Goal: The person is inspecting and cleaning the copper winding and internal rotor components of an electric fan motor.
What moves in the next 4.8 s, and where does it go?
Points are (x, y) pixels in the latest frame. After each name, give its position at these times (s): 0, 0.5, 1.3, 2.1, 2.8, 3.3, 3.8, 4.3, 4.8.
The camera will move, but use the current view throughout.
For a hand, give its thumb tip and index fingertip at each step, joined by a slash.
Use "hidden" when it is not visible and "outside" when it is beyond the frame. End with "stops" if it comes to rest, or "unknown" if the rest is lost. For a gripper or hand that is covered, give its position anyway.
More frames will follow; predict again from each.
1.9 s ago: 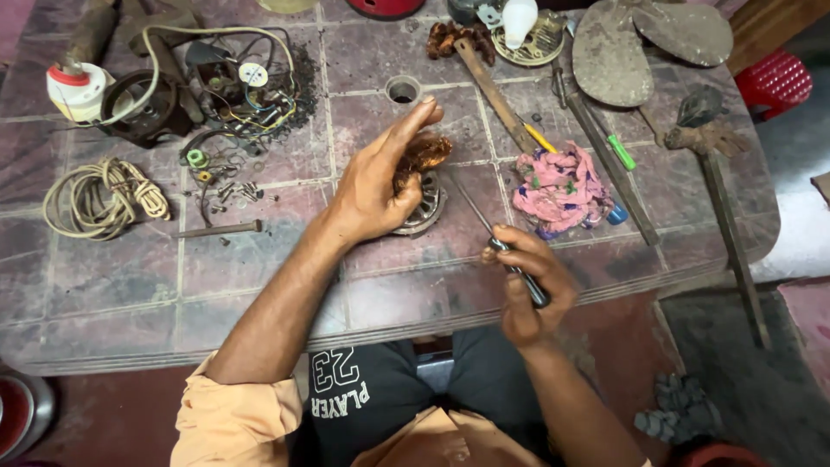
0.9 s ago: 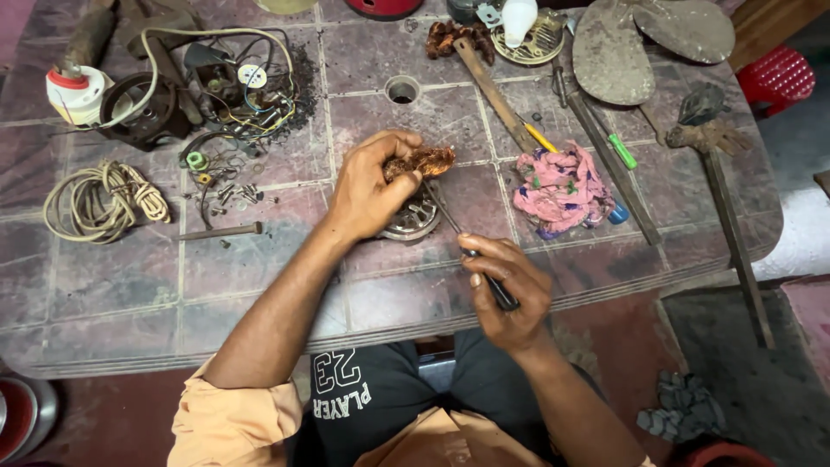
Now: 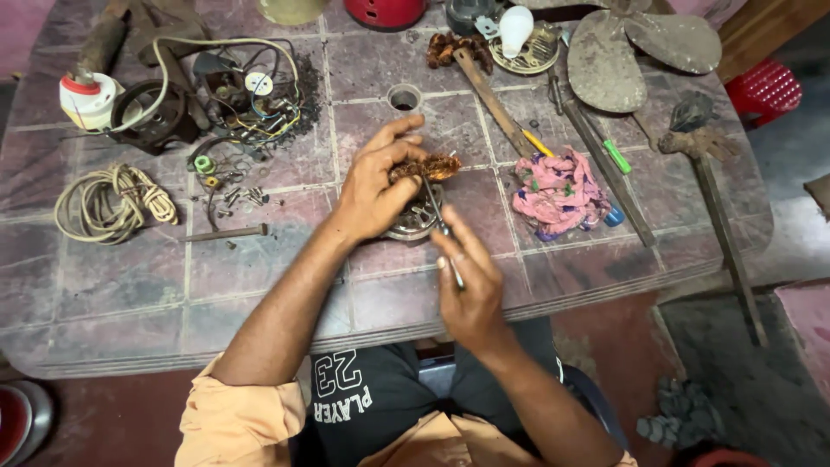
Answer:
fan motor with copper windings: (414, 197) (409, 199) (415, 194) (414, 194) (408, 187) (412, 194) (391, 177) (395, 176) (370, 162)
black-handled screwdriver: (442, 228) (438, 208) (483, 234) (438, 215) (507, 205) (510, 209) (478, 215) (474, 220) (437, 242)
left hand: (409, 181)/(422, 156) (407, 186)/(395, 98) (415, 172)/(402, 142) (413, 178)/(401, 96) (407, 172)/(382, 121) (409, 182)/(420, 172) (390, 208)/(401, 179) (419, 182)/(403, 183) (358, 126)/(371, 142)
right hand: (443, 256)/(437, 230) (441, 232)/(452, 230) (487, 260)/(493, 232) (437, 240)/(444, 205) (504, 215)/(499, 206) (492, 229)/(497, 211) (480, 239)/(477, 214) (470, 246)/(471, 219) (449, 267)/(444, 237)

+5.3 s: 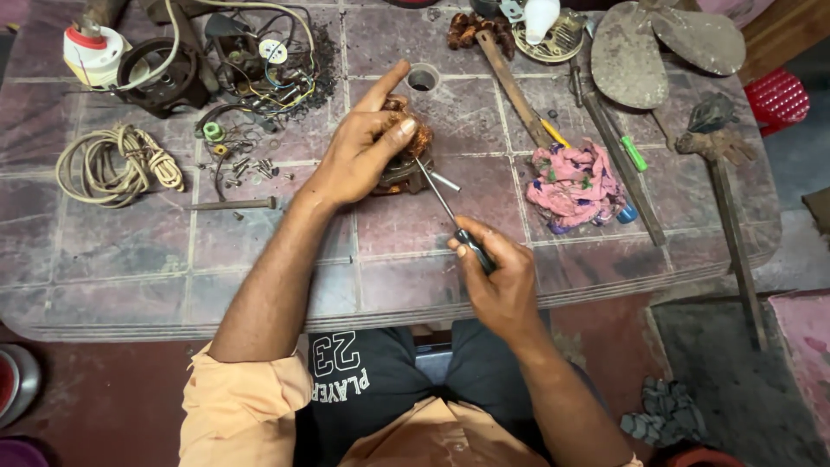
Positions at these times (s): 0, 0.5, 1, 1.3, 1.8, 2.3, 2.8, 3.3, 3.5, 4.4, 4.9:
fan motor with copper windings: (399, 149) (391, 137) (382, 127) (385, 127) (406, 133) (408, 121) (402, 127) (420, 146) (427, 139) (434, 146) (444, 156)
black-handled screwdriver: (454, 221) (437, 197) (412, 141) (448, 198) (443, 193) (429, 172) (435, 170) (429, 125) (441, 123) (466, 124) (544, 198)
left hand: (409, 129)/(417, 133) (403, 179)/(408, 119) (397, 162)/(395, 101) (401, 156)/(396, 99) (421, 163)/(420, 109) (424, 158)/(417, 100) (420, 158)/(420, 108) (421, 159)/(424, 121) (432, 172)/(436, 128) (424, 188)/(441, 156) (463, 200)/(452, 160)
right hand: (464, 245)/(462, 218) (443, 222)/(444, 194) (416, 180)/(425, 150) (460, 222)/(463, 194) (452, 223)/(452, 195) (427, 196)/(436, 168) (438, 189)/(448, 173) (433, 161)/(443, 144) (451, 154)/(460, 128) (484, 143)/(470, 115) (533, 203)/(550, 170)

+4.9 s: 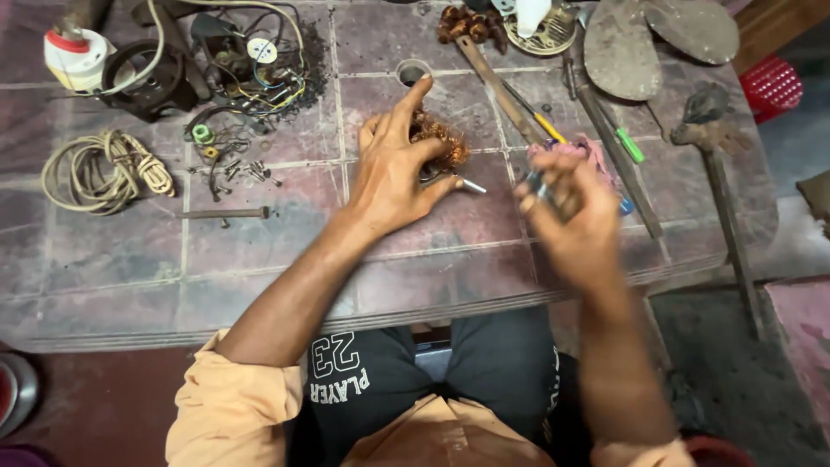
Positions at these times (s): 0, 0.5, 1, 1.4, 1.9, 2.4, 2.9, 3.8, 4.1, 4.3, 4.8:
fan motor with copper windings: (436, 149) (434, 154) (419, 157) (415, 155) (399, 147) (404, 148) (408, 139) (412, 136) (405, 134) (402, 129) (396, 124)
black-handled screwdriver: (538, 188) (488, 231) (472, 234) (468, 225) (465, 223) (454, 208) (455, 192) (465, 184) (456, 181) (454, 177) (440, 168)
left hand: (456, 194)/(444, 153) (449, 170)/(438, 154) (414, 144)/(426, 131) (410, 141)/(422, 129) (387, 122)/(400, 119) (392, 124)/(404, 104) (406, 135)/(419, 102) (405, 138)/(427, 107) (428, 158)/(408, 89) (431, 170)/(405, 93) (422, 160)/(409, 98)
right hand: (527, 194)/(542, 160) (492, 261)/(502, 232) (483, 259)/(486, 234) (478, 248)/(480, 223) (473, 247)/(476, 225) (463, 229)/(464, 205) (458, 214)/(460, 192) (471, 188)/(470, 169) (462, 196)/(466, 175) (459, 202)/(464, 177) (444, 186)/(451, 164)

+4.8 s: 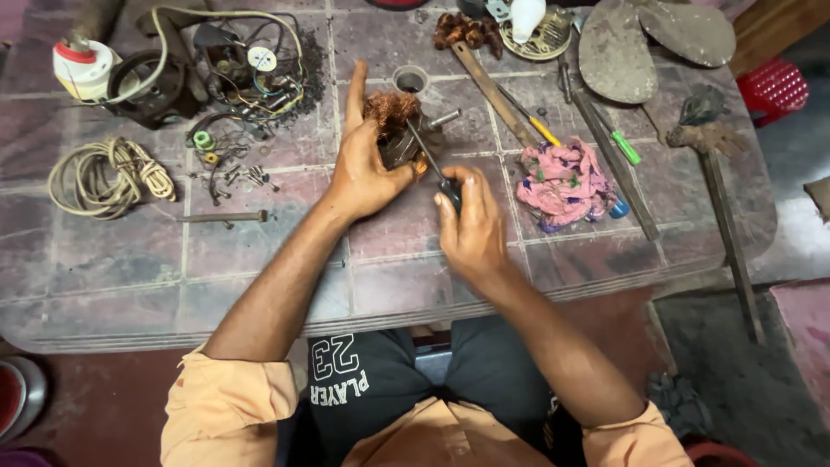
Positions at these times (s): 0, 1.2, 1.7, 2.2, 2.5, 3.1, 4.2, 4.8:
fan motor with copper windings: (396, 131) (436, 151) (422, 138) (412, 140) (427, 149) (432, 164) (395, 137) (394, 144)
black-handled screwdriver: (438, 174) (458, 167) (454, 188) (454, 207) (455, 188) (461, 161) (458, 208) (450, 217)
left hand: (421, 166)/(409, 106) (446, 192)/(457, 144) (431, 185)/(438, 138) (424, 180)/(428, 138) (432, 192)/(444, 151) (431, 192)/(446, 156) (419, 166)/(398, 129) (390, 146)/(392, 127)
right hand: (442, 191)/(449, 170) (470, 183)/(455, 200) (463, 202)/(447, 219) (458, 210)/(443, 224) (463, 197)/(447, 210) (472, 175)/(454, 189) (466, 227)/(459, 212) (461, 237)/(456, 220)

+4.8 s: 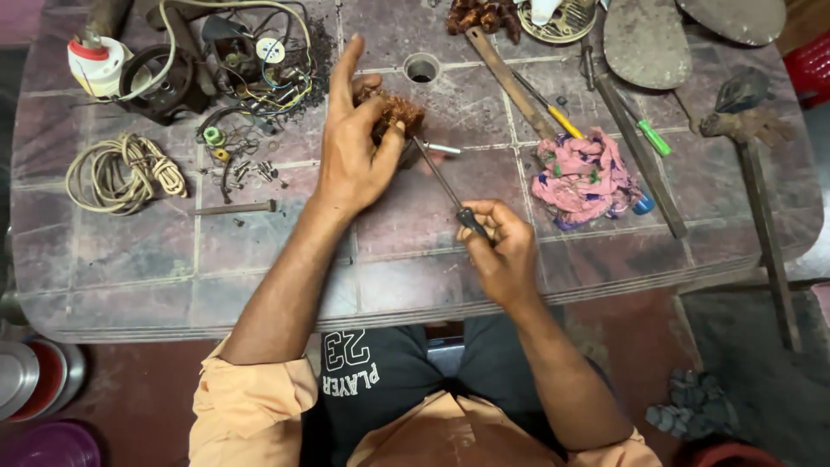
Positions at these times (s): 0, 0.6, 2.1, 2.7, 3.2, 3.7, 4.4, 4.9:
fan motor with copper windings: (397, 127) (397, 134) (401, 132) (409, 132) (429, 126) (469, 142) (501, 148) (499, 145)
black-handled screwdriver: (458, 205) (453, 206) (460, 199) (462, 194) (466, 194) (509, 221) (520, 202) (572, 225)
left hand: (393, 129)/(395, 108) (385, 136)/(400, 108) (396, 135)/(407, 108) (404, 139)/(421, 116) (446, 155)/(442, 126) (475, 171)/(485, 145) (498, 175)/(498, 149) (506, 177)/(501, 143)
right hand: (469, 226)/(465, 208) (468, 228)/(461, 201) (472, 222)/(468, 198) (472, 219)/(471, 194) (466, 220)/(469, 189) (499, 245)/(510, 211) (521, 228)/(526, 204) (573, 253)/(557, 232)

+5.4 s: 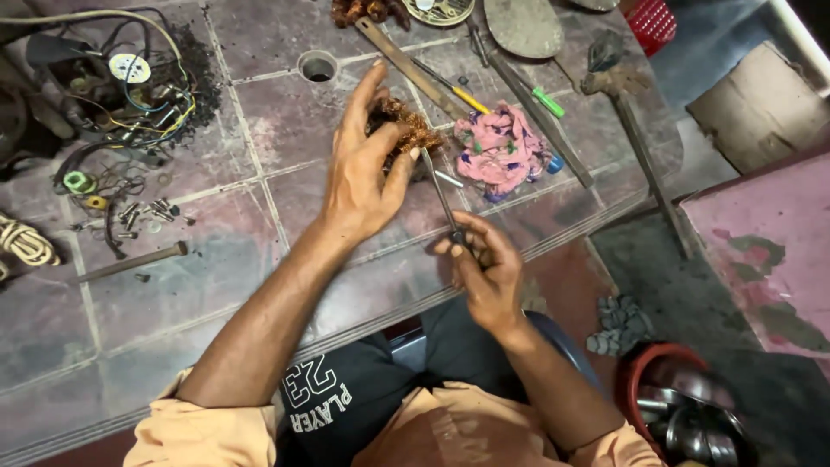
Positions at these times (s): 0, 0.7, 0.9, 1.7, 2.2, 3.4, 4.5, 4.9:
fan motor with copper windings: (402, 136) (408, 136) (408, 137) (405, 135) (397, 137) (391, 139) (344, 137) (343, 135)
black-handled screwdriver: (450, 221) (445, 206) (447, 184) (524, 155) (467, 220) (460, 223) (411, 218) (403, 207)
left hand: (410, 157)/(408, 133) (416, 159)/(408, 139) (416, 162)/(410, 140) (412, 159)/(404, 139) (417, 160)/(407, 136) (386, 165)/(383, 157) (341, 171)/(349, 143) (347, 182)/(355, 147)
right hand: (456, 249)/(458, 215) (447, 223)/(454, 195) (449, 207)/(459, 173) (502, 214)/(517, 182) (472, 248)/(475, 218) (469, 253)/(469, 226) (420, 233)/(418, 212) (409, 223)/(411, 205)

